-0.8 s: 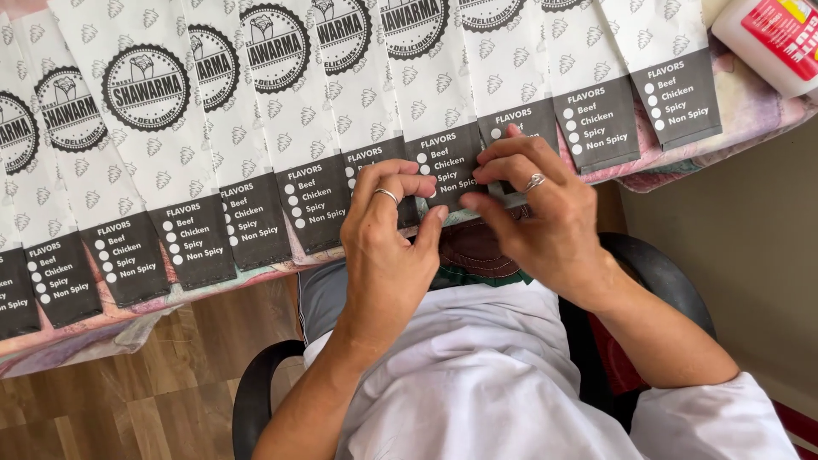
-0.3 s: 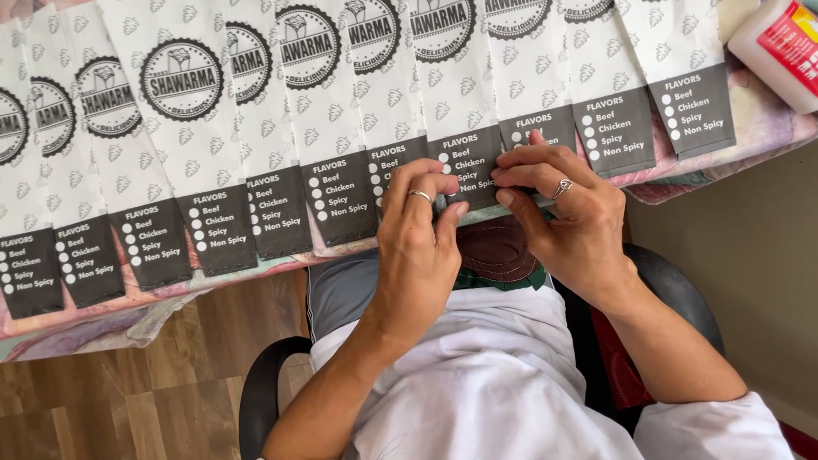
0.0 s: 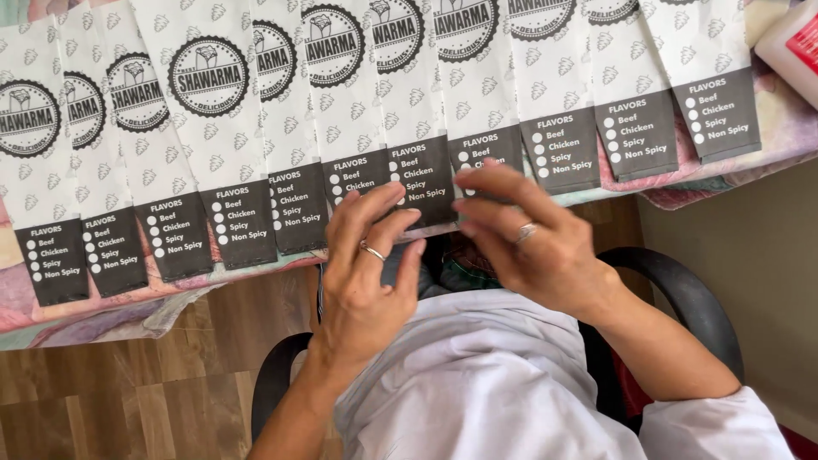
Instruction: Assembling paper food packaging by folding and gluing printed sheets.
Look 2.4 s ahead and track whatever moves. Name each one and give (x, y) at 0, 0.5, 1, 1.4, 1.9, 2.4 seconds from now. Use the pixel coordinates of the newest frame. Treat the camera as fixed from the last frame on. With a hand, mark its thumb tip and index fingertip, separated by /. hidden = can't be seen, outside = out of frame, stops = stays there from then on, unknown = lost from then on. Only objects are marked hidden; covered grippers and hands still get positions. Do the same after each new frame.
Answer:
left hand: (413, 233)/(415, 215) (408, 228)/(409, 227) (405, 215)/(394, 205) (432, 209)/(404, 198) (342, 246)/(340, 227) (341, 243)/(342, 246)
right hand: (469, 225)/(460, 206) (462, 217)/(457, 214) (425, 207)/(438, 189) (446, 198)/(440, 190) (391, 240)/(382, 224) (386, 236)/(383, 232)

